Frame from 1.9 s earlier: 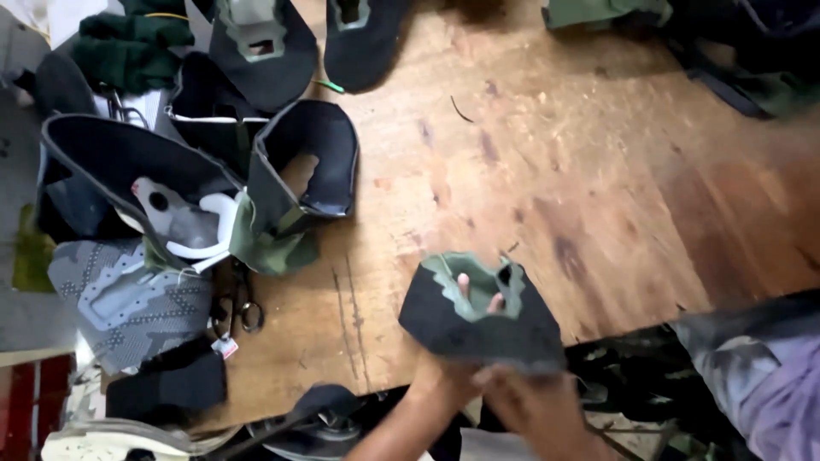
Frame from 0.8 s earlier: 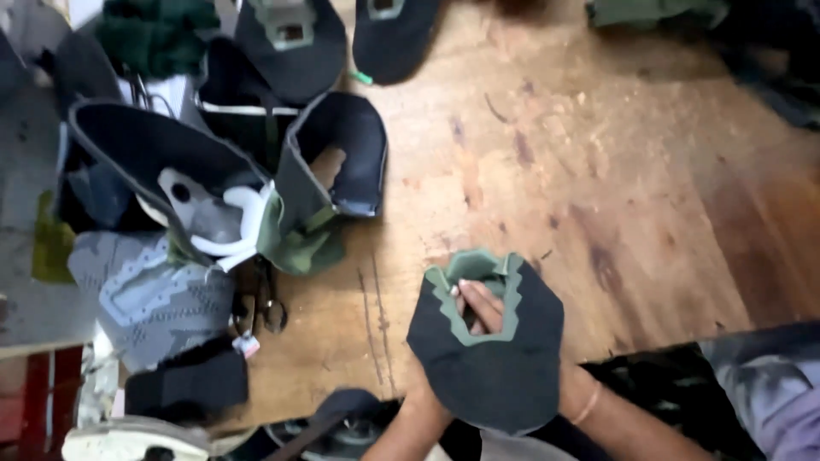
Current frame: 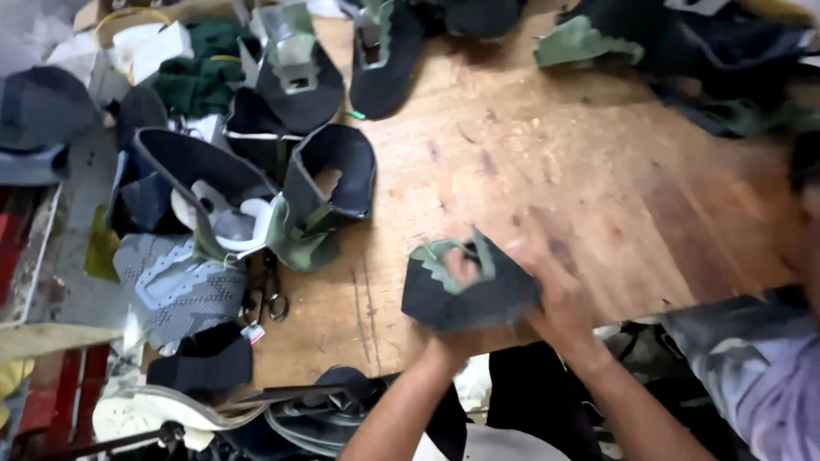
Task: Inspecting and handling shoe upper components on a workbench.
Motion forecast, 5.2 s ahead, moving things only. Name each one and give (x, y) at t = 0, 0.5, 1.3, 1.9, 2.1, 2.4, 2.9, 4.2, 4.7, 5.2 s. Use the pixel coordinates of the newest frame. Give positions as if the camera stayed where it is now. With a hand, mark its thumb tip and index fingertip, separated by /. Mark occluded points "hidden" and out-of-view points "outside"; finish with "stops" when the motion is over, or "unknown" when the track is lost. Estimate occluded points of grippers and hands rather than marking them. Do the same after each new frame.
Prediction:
black shoe upper with green trim: (468, 284) (471, 251) (485, 246) (491, 254) (491, 252) (488, 255) (496, 239) (507, 237) (500, 243) (488, 240)
left hand: (503, 284)/(480, 251) (499, 272)/(476, 250) (463, 249)/(456, 242) (471, 257)/(466, 256) (468, 259)/(468, 252) (465, 263)/(466, 249) (485, 266)/(479, 243) (511, 314)/(493, 259) (512, 318)/(497, 265) (502, 315)/(482, 275)
right hand: (521, 286)/(524, 253) (517, 286)/(506, 270) (482, 293)/(481, 260) (487, 306)/(476, 277) (485, 301)/(475, 271) (482, 296)/(476, 273) (510, 280)/(500, 252) (508, 265)/(487, 248) (521, 280)/(498, 261) (484, 276)/(472, 263)

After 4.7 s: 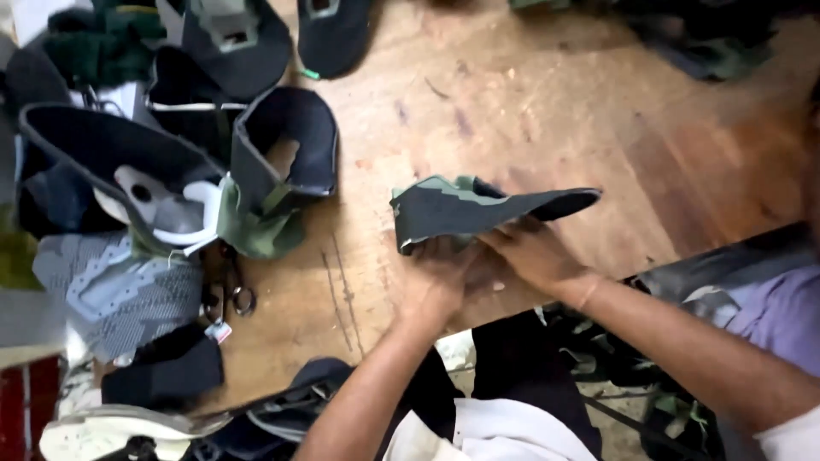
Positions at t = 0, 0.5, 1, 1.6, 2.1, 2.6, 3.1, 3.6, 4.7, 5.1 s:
black shoe upper with green trim: (477, 213) (464, 211) (471, 184) (443, 226) (406, 229) (412, 221) (409, 245) (434, 245) (428, 261) (415, 250)
left hand: (493, 291)/(475, 237) (484, 290)/(460, 249) (400, 212)/(393, 187) (456, 264)/(465, 237) (416, 248)/(422, 229) (429, 223)/(432, 203) (421, 229)/(420, 208) (430, 237)/(426, 217) (437, 263)/(440, 233) (413, 235)/(409, 214)
right hand: (500, 250)/(474, 232) (461, 250)/(448, 236) (426, 250)/(434, 209) (459, 276)/(454, 252) (447, 253)/(455, 240) (464, 223)/(453, 207) (436, 237)/(444, 220) (467, 235)/(461, 220) (463, 309)/(463, 268) (444, 262)/(446, 254)

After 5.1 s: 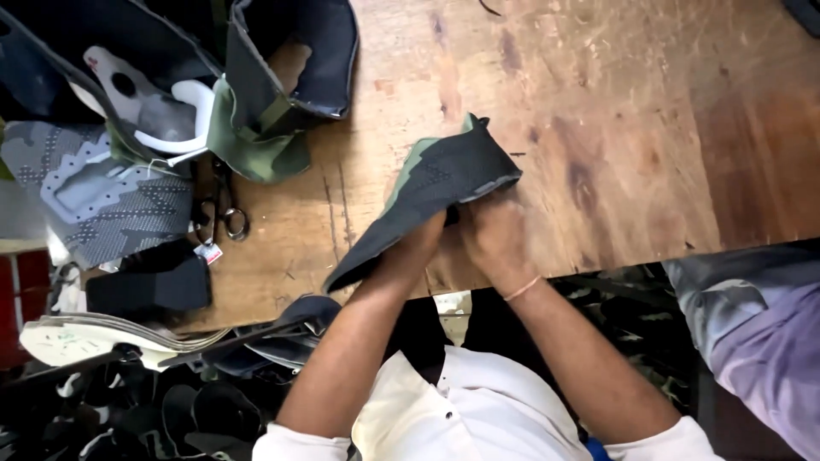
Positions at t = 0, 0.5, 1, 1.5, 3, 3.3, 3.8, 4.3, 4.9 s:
black shoe upper with green trim: (433, 190) (438, 182) (428, 171) (435, 179) (448, 186) (434, 183) (444, 181) (441, 180) (454, 185)
left hand: (435, 172)/(435, 148) (426, 176)/(431, 155) (442, 179)/(450, 151) (433, 172)/(437, 156) (455, 218)/(443, 199) (464, 212)/(451, 187) (466, 225)/(457, 206) (463, 229)/(452, 209) (406, 233)/(387, 207)
right hand: (462, 209)/(466, 200) (484, 217)/(477, 202) (481, 215)/(484, 208) (471, 207)/(482, 212) (476, 229)/(463, 210) (481, 273)/(465, 243) (489, 236)/(483, 214) (478, 225)/(469, 211) (458, 250)/(446, 213)

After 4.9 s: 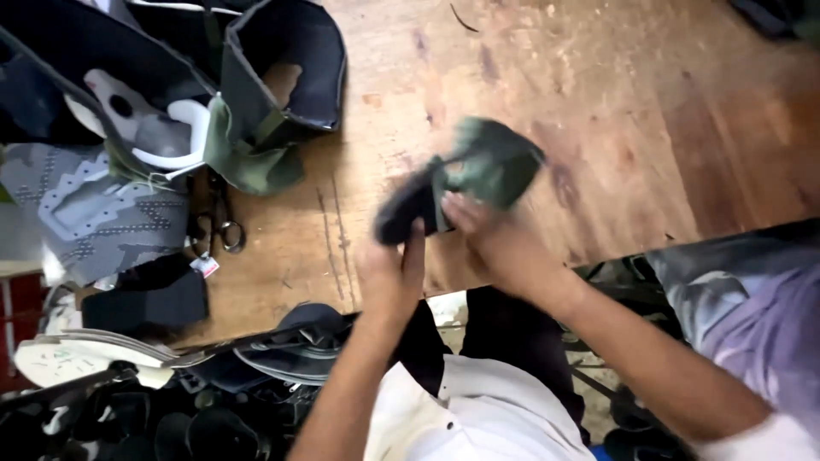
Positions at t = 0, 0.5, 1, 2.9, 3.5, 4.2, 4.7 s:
black shoe upper with green trim: (464, 179) (507, 193) (507, 207) outside stops
black and green shoe upper with white padding: hidden hidden hidden outside (522, 120) (488, 144) (384, 262)
left hand: (416, 230)/(396, 205) (490, 239)/(494, 199) (493, 268)/(498, 230) unknown
right hand: (469, 245)/(454, 209) (504, 247)/(505, 206) (494, 242)/(489, 197) outside (532, 151)/(584, 79) (530, 158)/(542, 115) (377, 145)/(370, 100)

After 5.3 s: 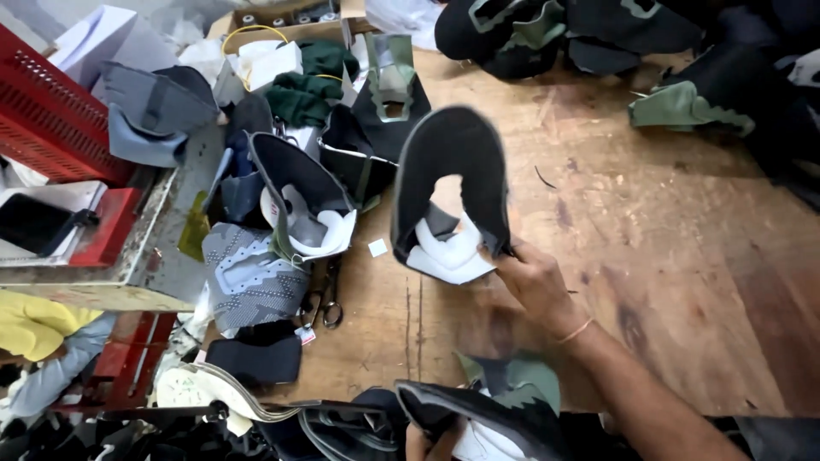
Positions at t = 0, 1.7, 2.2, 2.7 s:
black and green shoe upper with white padding: (487, 416) (281, 97) stops
black shoe upper with green tongue: (451, 195) (408, 202) stops
black and green shoe upper with white padding: (705, 95) (699, 114) (535, 236) (530, 88)
left hand: (453, 432)/(446, 411) (527, 372)/(525, 357) (479, 309)/(449, 294) (488, 342)/(474, 320)
right hand: (496, 262)/(481, 247) (626, 160)/(629, 152) (602, 300)/(582, 287) (523, 180)/(516, 167)

